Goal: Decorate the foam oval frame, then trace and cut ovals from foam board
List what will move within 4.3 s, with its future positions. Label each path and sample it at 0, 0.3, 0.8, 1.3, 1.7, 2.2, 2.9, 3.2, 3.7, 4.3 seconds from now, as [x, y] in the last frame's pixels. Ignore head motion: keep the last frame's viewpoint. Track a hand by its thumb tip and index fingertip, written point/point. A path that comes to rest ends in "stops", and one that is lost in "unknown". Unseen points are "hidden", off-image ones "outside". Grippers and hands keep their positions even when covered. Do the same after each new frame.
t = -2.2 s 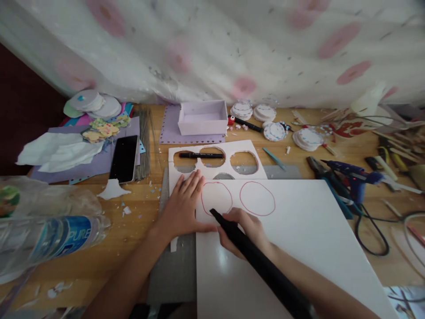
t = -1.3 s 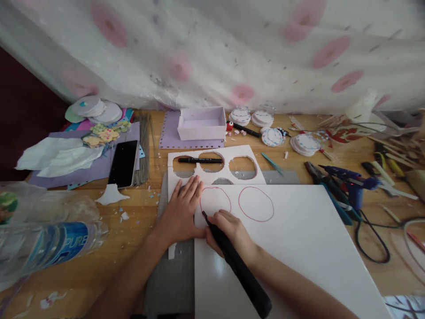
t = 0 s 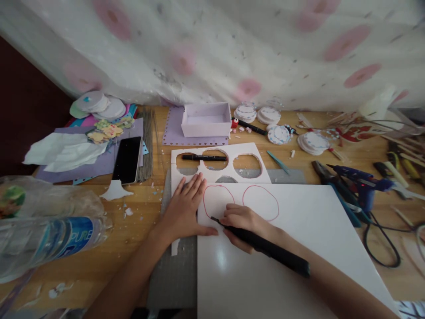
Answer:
black utility knife: [258, 243] [261, 242] [277, 231] [242, 240] [238, 242] [234, 244] [239, 244] [247, 227] [236, 227] [233, 233]
right hand: [226, 230]/[226, 235] [228, 228]/[231, 237] [242, 224]/[241, 220] [213, 216]/[217, 211] [212, 218]/[215, 212] [211, 219]/[215, 218] [214, 225]/[218, 222] [218, 212]/[223, 208] [209, 208]/[215, 205] [210, 213]/[216, 211]

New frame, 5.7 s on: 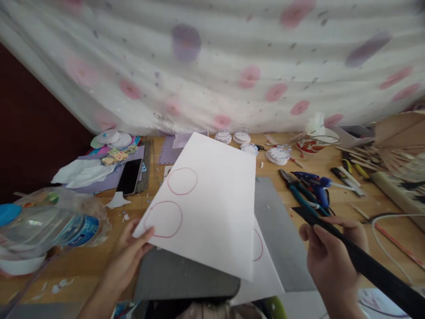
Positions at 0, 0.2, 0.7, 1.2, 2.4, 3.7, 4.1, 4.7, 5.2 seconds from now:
black utility knife: [355, 257] [334, 248] [250, 221] [231, 218] [225, 223] [224, 220] [220, 225] [235, 207] [221, 217]
white foam board with two red ovals: [209, 199] [231, 194] [246, 191] [237, 182] [236, 182] [236, 185] stops
left hand: [156, 227]/[147, 219] [189, 223]/[180, 216] [200, 216]/[198, 208] [193, 203]/[196, 198] [191, 204]/[197, 201] stops
right hand: [312, 224]/[324, 224] [292, 218]/[303, 215] [226, 209]/[228, 204] [209, 213]/[206, 207] [206, 216]/[200, 212] [202, 213]/[200, 209] [200, 215]/[197, 213] [209, 209]/[209, 205] [198, 210]/[198, 207]

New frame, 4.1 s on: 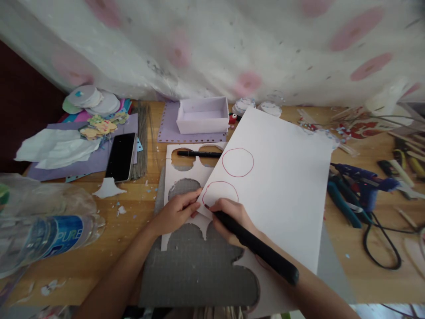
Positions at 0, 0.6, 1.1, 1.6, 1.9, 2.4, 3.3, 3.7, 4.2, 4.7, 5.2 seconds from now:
black utility knife: [248, 238] [272, 218] [248, 229] [246, 232] [248, 232] [242, 230] [261, 224] [389, 281] outside outside [264, 232]
white foam board with two red ovals: [272, 183] [273, 184] [271, 185] [271, 184] [272, 185] [271, 185] [273, 186] [261, 183] [240, 259] [271, 251] [262, 252]
left hand: [202, 204]/[208, 193] [202, 205]/[209, 194] [203, 206]/[210, 197] [203, 206]/[206, 191] [203, 206]/[207, 191] [204, 206]/[206, 192] [205, 210]/[207, 194] [187, 200]/[184, 183] [123, 184]/[130, 175] [205, 184]/[208, 167] [214, 246]/[222, 214]
right hand: [217, 219]/[214, 218] [230, 213]/[231, 210] [214, 213]/[216, 210] [213, 211]/[216, 210] [214, 210]/[217, 209] [211, 211]/[212, 211] [223, 213]/[224, 212] [299, 218]/[319, 214] unknown

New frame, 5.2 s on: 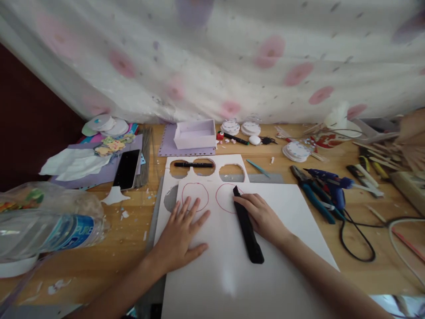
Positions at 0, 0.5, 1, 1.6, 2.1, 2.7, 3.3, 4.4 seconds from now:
black utility knife: [246, 226] [246, 213] [268, 198] [239, 191] [222, 189] [210, 184] stops
left hand: [205, 242]/[211, 212] [201, 250]/[207, 219] [224, 259]/[230, 221] [222, 266]/[229, 223] [221, 264]/[228, 222] unknown
right hand: [248, 207]/[234, 199] [253, 223]/[244, 210] [270, 206]/[262, 195] [247, 198]/[242, 191] [226, 190]/[223, 186] [213, 186]/[215, 184] [215, 185]/[213, 184] [218, 188]/[216, 184]

